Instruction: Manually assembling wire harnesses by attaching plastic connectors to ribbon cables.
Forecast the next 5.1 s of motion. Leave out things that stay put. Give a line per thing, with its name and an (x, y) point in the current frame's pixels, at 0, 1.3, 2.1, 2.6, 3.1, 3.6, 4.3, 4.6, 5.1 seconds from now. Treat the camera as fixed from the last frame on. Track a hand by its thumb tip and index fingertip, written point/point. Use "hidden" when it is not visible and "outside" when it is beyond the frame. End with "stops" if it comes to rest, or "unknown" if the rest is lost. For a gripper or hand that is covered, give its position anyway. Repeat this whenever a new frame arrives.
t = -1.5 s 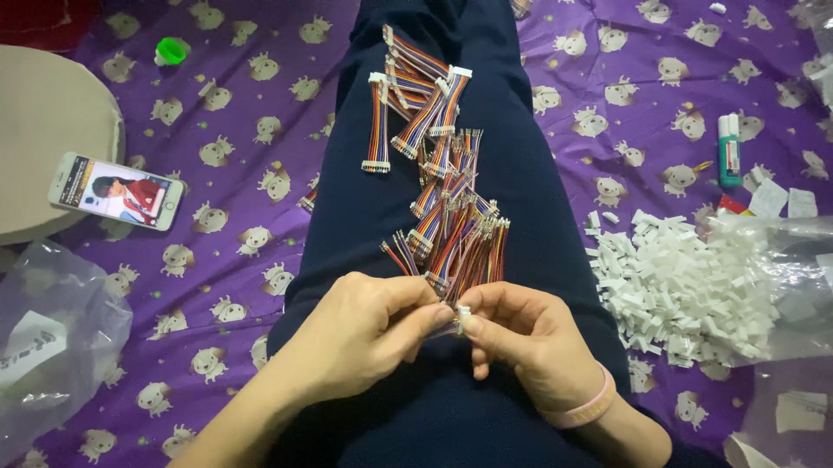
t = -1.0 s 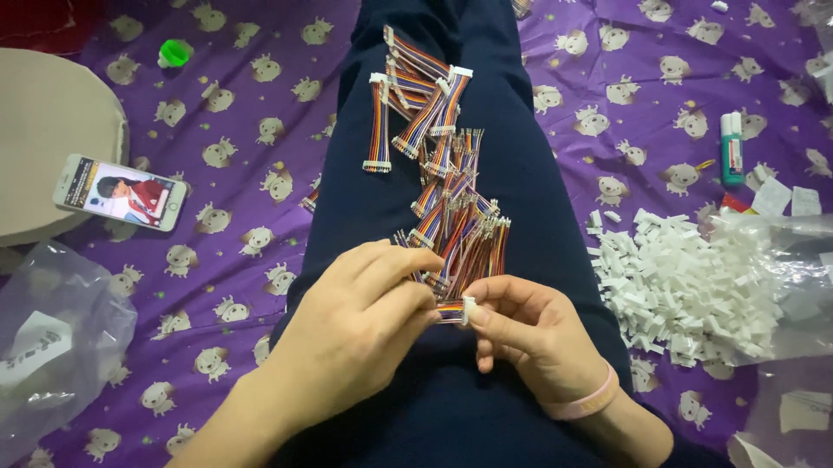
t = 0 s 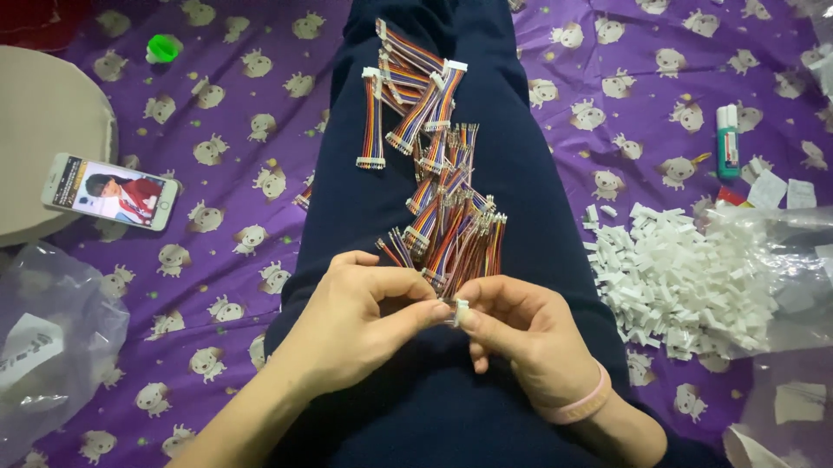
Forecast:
multicolored ribbon cable with white connector: (445, 313) (448, 306) (407, 119) stops
multicolored ribbon cable: (397, 254) (397, 254) (397, 254) (397, 254) (413, 276) (450, 254) (436, 320) (436, 355) (470, 298)
handful of white plastic connectors: hidden hidden hidden (663, 263) (683, 264) (518, 315) (522, 334) (527, 317) (536, 285)
left hand: (440, 312)/(429, 327) (444, 312)/(443, 321) (335, 182)/(339, 159) (349, 214)/(354, 196) (395, 243)/(401, 268) (455, 290)/(472, 275) (443, 275)/(474, 274) (466, 310)/(491, 319) (464, 304)/(479, 309)
right hand: (466, 323)/(458, 305) (468, 310)/(460, 293) (652, 250)/(652, 242) (620, 246)/(639, 226) (705, 213)/(682, 233) (470, 317)/(455, 329) (480, 347)/(472, 361) (489, 281)/(463, 294) (485, 277)/(477, 284)

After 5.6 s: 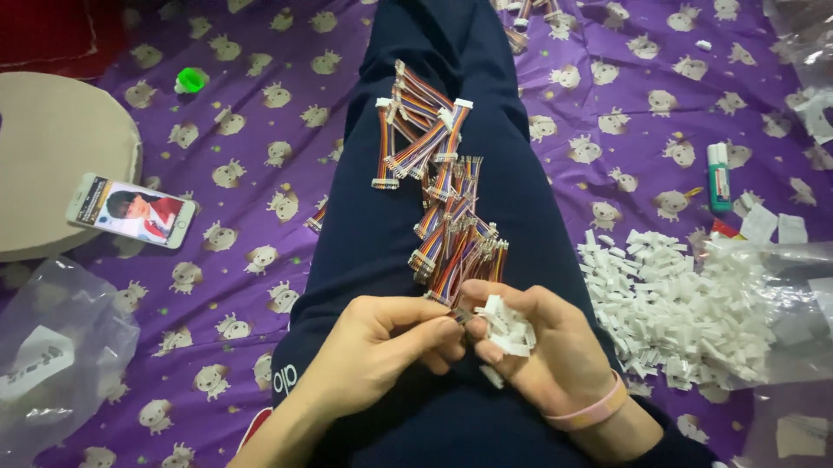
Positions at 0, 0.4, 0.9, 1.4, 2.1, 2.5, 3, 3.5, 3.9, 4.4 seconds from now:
multicolored ribbon cable: (459, 319) (467, 353) (466, 365) (470, 370) (449, 359) (448, 357) (448, 360) (441, 356) (445, 342) (449, 331)
handful of white plastic connectors: (508, 328) (503, 335) (503, 343) (509, 347) (516, 343) (515, 347) (515, 348) (509, 345) (505, 340) (507, 335)
small white plastic connector: hidden (469, 326) (466, 341) (459, 348) (459, 342) (458, 348) (458, 351) (453, 352) (454, 340) (458, 330)
left hand: (447, 327)/(463, 334) (455, 359)/(468, 369) (456, 371)/(469, 380) (460, 377)/(467, 386) (440, 365)/(434, 383) (439, 362)/(437, 381) (438, 365)/(436, 384) (435, 371)/(432, 389) (439, 359)/(434, 381) (441, 349)/(434, 377)
right hand: (515, 299)/(467, 288) (481, 321)/(460, 306) (477, 341)/(454, 338) (472, 352)/(453, 346) (476, 353)/(458, 338) (477, 360)/(457, 342) (475, 364)/(457, 345) (471, 358)/(458, 344) (469, 349)/(457, 337) (471, 340)/(459, 331)

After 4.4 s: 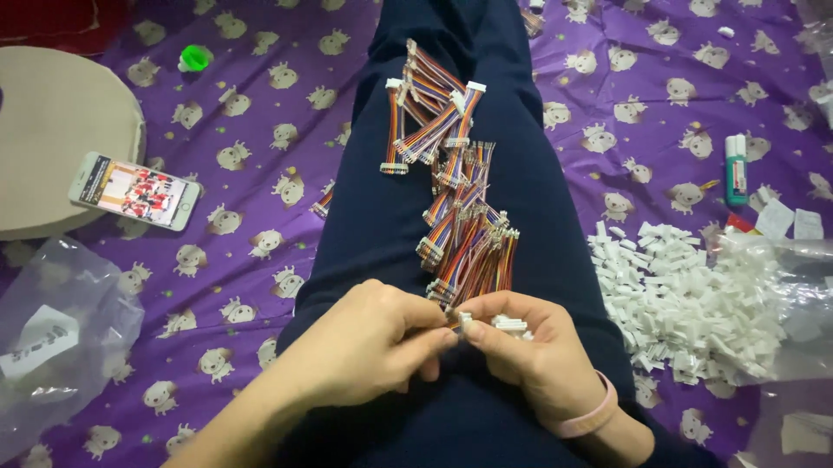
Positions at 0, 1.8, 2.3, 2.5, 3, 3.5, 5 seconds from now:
multicolored ribbon cable: (453, 321) (446, 123) stops
handful of white plastic connectors: (512, 326) hidden hidden hidden (521, 331) (516, 341) (547, 346)
small white plastic connector: (465, 321) (496, 94) (496, 94) (496, 94) (496, 94) (496, 94) hidden
left hand: (445, 340)/(437, 368) (423, 164)/(442, 161) unknown
right hand: (474, 331)/(462, 321) (565, 272)/(533, 281) (513, 303)/(520, 317) (521, 303)/(524, 321) (488, 331)/(477, 308) (485, 348)/(473, 301) (508, 334)/(492, 340)

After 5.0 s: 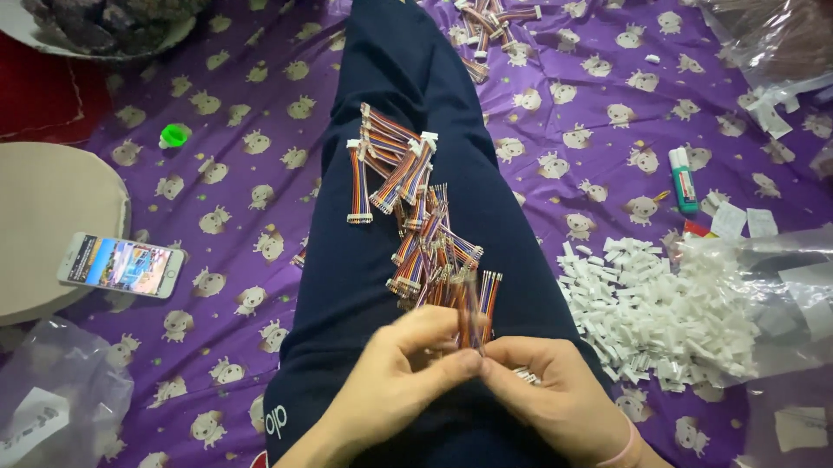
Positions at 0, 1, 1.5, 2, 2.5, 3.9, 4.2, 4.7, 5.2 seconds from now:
multicolored ribbon cable: (469, 312) (446, 418) (473, 387) (470, 382) (460, 373) (466, 402) (457, 392) (448, 393) (445, 388)
handful of white plastic connectors: (525, 377) (537, 347) (516, 378) (512, 390) (510, 396) (511, 378) (519, 381) (515, 380) (508, 375)
left hand: (470, 358)/(481, 331) (478, 370)/(496, 382) (463, 394)/(478, 409) (463, 388)/(477, 400) (451, 382)/(466, 393) (447, 411)/(456, 424) (437, 392)/(450, 401) (432, 399)/(437, 414) (429, 395)/(429, 414)
right hand: (485, 370)/(472, 377) (485, 344)/(468, 354) (493, 335)/(451, 314) (484, 347)/(449, 350) (476, 361)/(450, 346) (474, 383)/(458, 380) (482, 378)/(463, 372) (481, 388)/(461, 377) (478, 387)/(460, 374)

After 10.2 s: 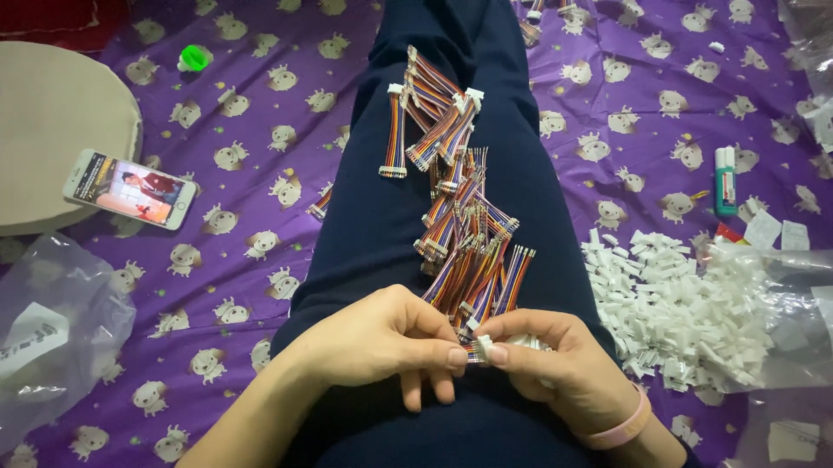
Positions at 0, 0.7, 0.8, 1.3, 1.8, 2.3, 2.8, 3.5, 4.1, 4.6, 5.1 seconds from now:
multicolored ribbon cable: (471, 352) (469, 353) (468, 354) (465, 343) (451, 342) (467, 343) (470, 331) (469, 335) (467, 325) (469, 273) (441, 123)
handful of white plastic connectors: (528, 344) (528, 344) (527, 345) (520, 344) (525, 333) (525, 334) (523, 335) (521, 339) (524, 332) (547, 321) hidden
small white plastic connector: (484, 347) (482, 352) (481, 351) (477, 344) (484, 335) (484, 335) (482, 329) (479, 335) (482, 327) (493, 262) (437, 89)
left hand: (464, 358)/(458, 378) (461, 366)/(454, 381) (460, 362)/(451, 380) (461, 353)/(455, 374) (462, 317)/(461, 347) (469, 340)/(469, 360) (469, 346)/(462, 368) (464, 344)/(448, 370) (461, 335)/(449, 345) (466, 272)/(467, 279) (487, 302)/(480, 311)
right hand: (499, 350)/(483, 340) (496, 356)/(482, 340) (493, 355)/(481, 339) (484, 352)/(475, 340) (495, 336)/(481, 326) (495, 336)/(483, 328) (490, 341)/(482, 331) (484, 344)/(475, 335) (491, 335)/(482, 325) (520, 309)/(503, 302) (508, 325)/(513, 330)

